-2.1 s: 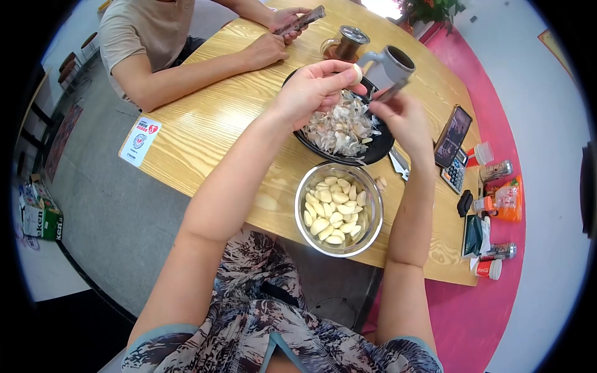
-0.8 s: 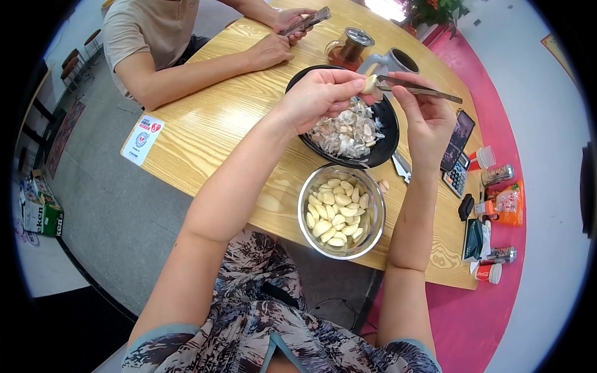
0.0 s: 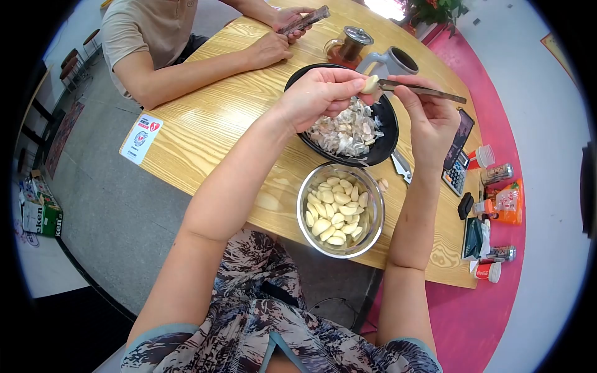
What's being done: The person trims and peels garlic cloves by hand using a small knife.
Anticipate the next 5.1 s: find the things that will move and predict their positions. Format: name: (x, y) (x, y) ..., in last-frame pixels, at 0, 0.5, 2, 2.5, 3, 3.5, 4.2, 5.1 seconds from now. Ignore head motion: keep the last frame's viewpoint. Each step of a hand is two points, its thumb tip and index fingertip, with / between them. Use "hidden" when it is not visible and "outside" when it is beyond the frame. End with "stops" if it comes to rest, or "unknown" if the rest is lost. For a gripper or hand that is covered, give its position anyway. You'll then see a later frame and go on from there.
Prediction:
metal tweezer-style peeling knife: (423, 90) (428, 92) (433, 90) (386, 93) (431, 86) (423, 89) stops
right hand: (399, 89)/(403, 78) (405, 88)/(407, 78) (413, 84)/(414, 78) (372, 109)/(370, 102) (405, 84)/(408, 76) (398, 89)/(402, 76) (397, 89)/(400, 76) (403, 89)/(404, 77)

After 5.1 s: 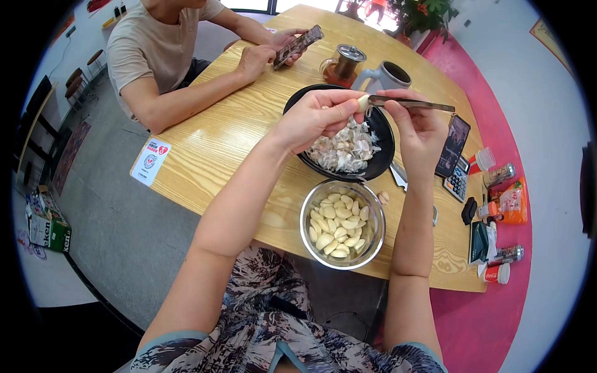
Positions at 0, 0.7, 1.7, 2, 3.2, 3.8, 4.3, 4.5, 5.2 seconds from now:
metal tweezer-style peeling knife: (411, 103) (409, 104) (412, 105) (427, 104) (420, 101) (366, 124) (391, 106) (395, 102) (399, 104)
plump garlic clove: (363, 103) (362, 102) (358, 94) (353, 91) (358, 96) hidden hidden hidden hidden
small garlic clove: hidden hidden hidden hidden hidden (329, 106) (338, 111) (337, 114) (358, 105)
left hand: (356, 103)/(372, 101) (355, 102)/(369, 98) (351, 94)/(366, 91) (348, 90)/(364, 93) (354, 96)/(370, 96) (343, 90)/(353, 95) (339, 108)/(350, 102) (345, 99)/(352, 101) (350, 107)/(360, 103)
right hand: (390, 104)/(390, 93) (387, 106)/(389, 92) (389, 106)/(391, 96) (402, 102)/(404, 92) (404, 98)/(404, 94) (359, 142)/(358, 134) (374, 116)/(374, 109) (374, 112)/(374, 102) (374, 110)/(374, 101)

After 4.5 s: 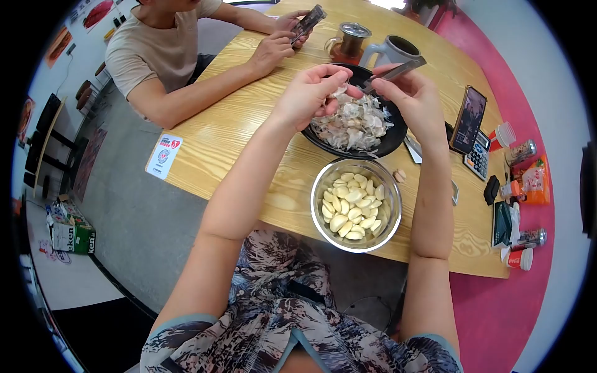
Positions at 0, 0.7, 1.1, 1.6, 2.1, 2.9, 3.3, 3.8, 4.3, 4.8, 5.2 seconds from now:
metal tweezer-style peeling knife: (397, 72) (400, 72) (398, 73) (406, 72) (390, 75) (407, 68) (401, 72) (413, 66) (395, 75) (415, 70) (406, 67)
small garlic clove: (340, 90) (358, 77) (349, 74) (327, 57) (341, 69) (347, 75) (354, 85) (351, 77) (348, 77) (362, 94) (355, 79)
left hand: (345, 73)/(354, 76) (348, 80)/(361, 76) (347, 78)/(354, 73) (319, 57)/(331, 58) (329, 63)/(342, 74) (338, 70)/(348, 81) (344, 73)/(350, 87) (337, 70)/(350, 80) (337, 70)/(348, 79) (354, 90)/(364, 96) (344, 78)/(358, 76)
right hand: (376, 83)/(376, 74) (375, 80)/(374, 72) (375, 79)/(375, 71) (389, 77)/(385, 70) (365, 80)/(365, 66) (383, 70)/(384, 58) (379, 75)/(378, 64) (388, 68)/(389, 56) (369, 80)/(370, 69) (393, 71)/(392, 62) (387, 74)/(386, 67)

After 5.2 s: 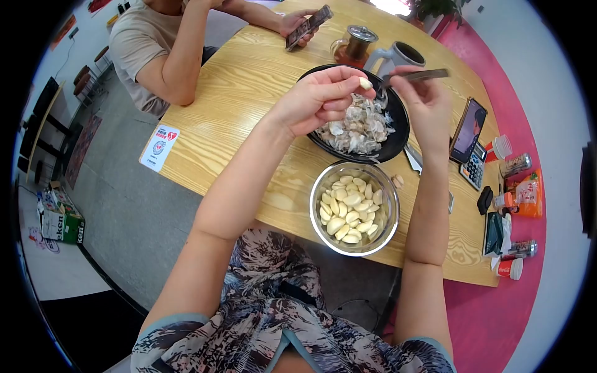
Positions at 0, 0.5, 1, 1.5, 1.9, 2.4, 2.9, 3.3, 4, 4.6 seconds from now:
left hand: (355, 81)/(368, 81) (348, 76)/(362, 78) (368, 94)/(373, 84) (370, 96)/(372, 76) (368, 96)/(372, 83) (368, 100)/(375, 84) (365, 96)/(372, 77) (366, 97)/(369, 78) (360, 86)/(368, 72) (363, 82)/(368, 73)

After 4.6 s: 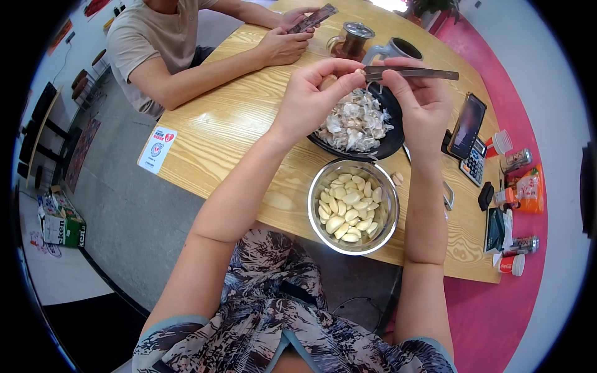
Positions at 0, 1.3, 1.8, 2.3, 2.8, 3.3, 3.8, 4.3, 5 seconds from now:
metal tweezer-style peeling knife: (412, 73) (421, 73) (425, 71) (412, 77) (427, 79) (414, 72) (415, 74) (417, 73) (379, 95)
small garlic clove: (360, 73) (360, 76) (358, 77) (360, 86) (351, 70) (351, 68) (359, 78) (346, 61) hidden
left hand: (359, 78)/(364, 69) (355, 82)/(357, 71) (346, 66)/(354, 71) (352, 73)/(357, 79) (338, 63)/(350, 73) (334, 58)/(348, 64) (348, 73)/(361, 72) (332, 62)/(345, 60) (353, 87)/(363, 85)
right hand: (389, 73)/(391, 60) (410, 67)/(405, 63) (401, 69)/(402, 57) (387, 79)/(387, 66) (403, 82)/(403, 70) (389, 73)/(389, 59) (397, 72)/(395, 64) (406, 70)/(400, 63) (368, 109)/(367, 104)

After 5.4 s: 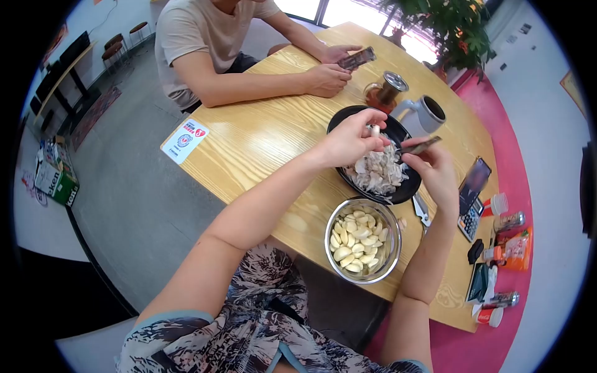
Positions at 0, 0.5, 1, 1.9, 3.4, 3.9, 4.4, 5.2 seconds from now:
metal tweezer-style peeling knife: (418, 146) (437, 135) (432, 141) (429, 140) (439, 136) (436, 138) stops
slender garlic clove: (375, 131) (389, 126) (393, 135) (381, 112) (387, 118) (394, 130) (383, 108) (395, 132)
left hand: (381, 139)/(387, 117) (390, 130)/(393, 121) (394, 139)/(398, 132) (377, 113)/(385, 109) (390, 127)/(397, 113) (394, 140)/(402, 126) (385, 114)/(391, 101) (393, 138)/(399, 127)
right hand: (406, 158)/(406, 146) (420, 137)/(423, 125) (414, 141)/(416, 131) (417, 142)/(416, 136) (424, 132)/(426, 124) (424, 132)/(422, 127) (423, 131)/(421, 130) (417, 139)/(422, 129)

